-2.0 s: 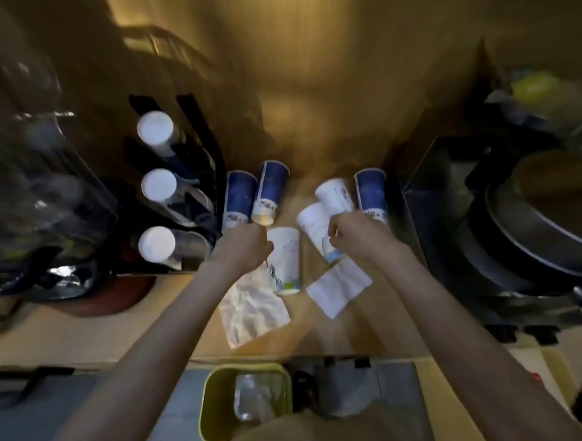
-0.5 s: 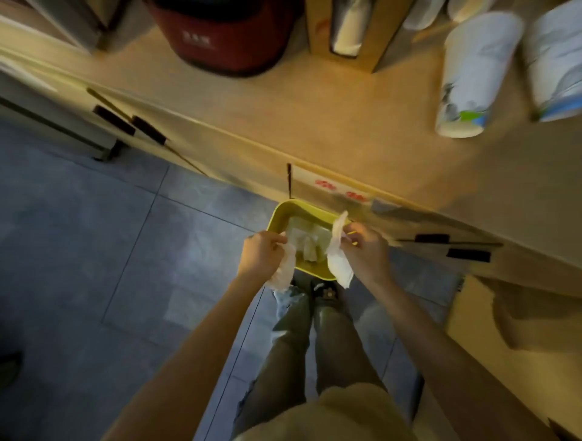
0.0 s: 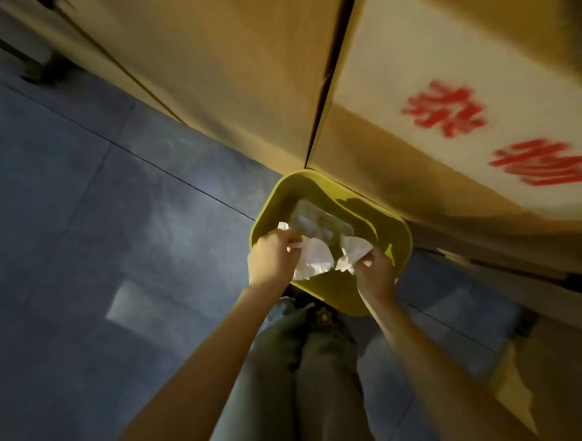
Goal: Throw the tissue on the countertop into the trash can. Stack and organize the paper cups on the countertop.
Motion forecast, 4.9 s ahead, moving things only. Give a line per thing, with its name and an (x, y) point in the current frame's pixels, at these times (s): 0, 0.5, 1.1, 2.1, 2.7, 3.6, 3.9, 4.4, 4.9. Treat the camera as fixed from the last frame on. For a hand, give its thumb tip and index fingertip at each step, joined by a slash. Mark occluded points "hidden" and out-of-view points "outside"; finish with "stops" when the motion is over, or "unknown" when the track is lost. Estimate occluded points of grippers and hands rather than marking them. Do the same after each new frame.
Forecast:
crumpled white tissue: (311, 256) (303, 233) (331, 242) stops
folded white tissue: (353, 252) (336, 234) (344, 238) (344, 238) hidden hidden hidden hidden hidden
left hand: (295, 245)/(299, 239) (311, 257)/(304, 240) (366, 192)/(351, 207) unknown
right hand: (354, 258)/(355, 251) (339, 247)/(339, 240) (383, 194)/(379, 220) unknown

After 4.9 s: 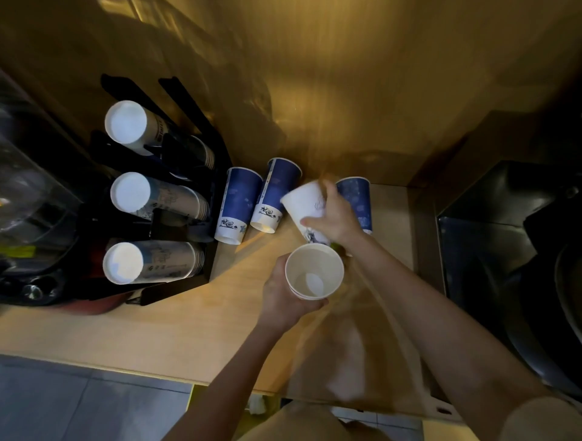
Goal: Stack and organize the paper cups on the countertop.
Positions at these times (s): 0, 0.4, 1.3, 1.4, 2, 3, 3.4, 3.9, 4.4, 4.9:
white printed paper cup: (307, 211) (316, 222) (319, 277) (339, 278) (428, 291) (417, 278) stops
blue paper cup: (238, 205) (238, 205) (238, 205) (238, 205) (238, 205) (238, 205) (245, 197) (246, 198) (245, 155) (279, 173)
blue paper cup: (276, 195) (276, 195) (276, 195) (276, 195) (276, 195) (276, 195) (280, 196) (297, 202) (304, 226) (307, 232)
left hand: (328, 302)/(298, 256) (325, 303)/(299, 257) (331, 302)/(313, 244) (343, 302)/(331, 240) (411, 318)/(408, 259) (246, 217)/(230, 188) (246, 223)/(232, 197) (253, 223)/(224, 196) (264, 201)/(237, 164) (290, 220)/(272, 180)
right hand: (300, 220)/(320, 182) (315, 220)/(360, 150) (312, 295)/(347, 252) (327, 295)/(364, 250) (405, 313)/(444, 274) (271, 205)/(292, 193) (261, 200)/(280, 209) (277, 227)/(301, 203) (283, 255)/(302, 226) (283, 251)/(299, 235)

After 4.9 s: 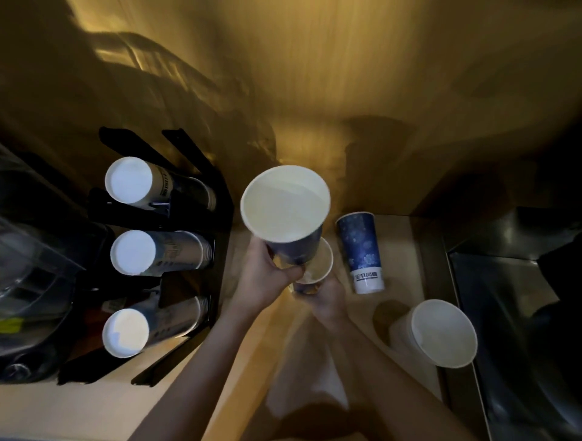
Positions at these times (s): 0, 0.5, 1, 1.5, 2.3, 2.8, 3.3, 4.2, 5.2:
blue paper cup: (286, 216) (305, 251) (306, 257) (306, 257) (295, 275) (303, 276) (270, 223) hidden hidden
blue paper cup: (314, 269) (308, 281) (302, 285) (302, 285) (300, 291) (298, 296) (227, 174) (71, 125) (142, 164)
blue snowflake paper cup: (361, 252) (361, 252) (361, 252) (360, 249) (308, 244) (303, 254) (263, 254) hidden hidden
left hand: (305, 270)/(282, 226) (315, 290)/(281, 226) (320, 289)/(295, 231) (320, 291)/(297, 234) (322, 290)/(296, 236) (321, 288)/(292, 236) (248, 248)/(266, 187) (33, 133)/outside (150, 181)/(111, 137)
right hand: (292, 294)/(307, 274) (295, 292)/(315, 259) (318, 282)/(318, 268) (344, 252)/(368, 250) (292, 279)/(323, 224) (308, 254)/(313, 237) (264, 186)/(233, 228) (95, 205)/(119, 120) (156, 185)/(144, 143)

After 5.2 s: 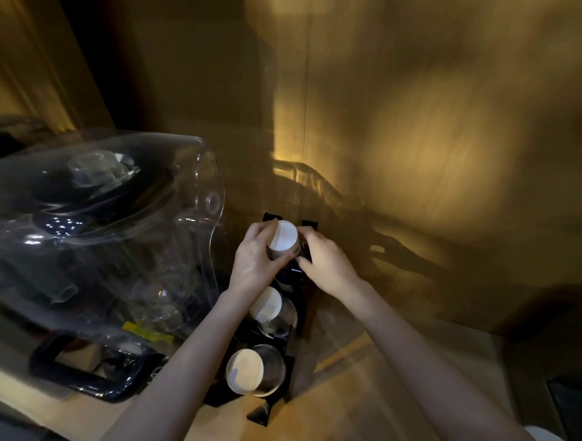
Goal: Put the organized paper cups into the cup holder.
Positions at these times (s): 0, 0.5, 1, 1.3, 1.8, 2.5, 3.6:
white printed paper cup: hidden hidden outside outside (463, 356) (297, 379) (244, 378)
white printed paper cup: (544, 435) (544, 435) (544, 435) outside (486, 408) (240, 434) hidden
left hand: (294, 253)/(276, 220) (402, 310)/(396, 269) outside/(489, 418) outside (434, 360)/(474, 437) outside/(274, 365) (253, 393)/(249, 339)
right hand: (296, 257)/(294, 227) (397, 307)/(399, 274) outside outside (505, 414)/(513, 403) outside/(292, 382) (258, 373)/(262, 342)

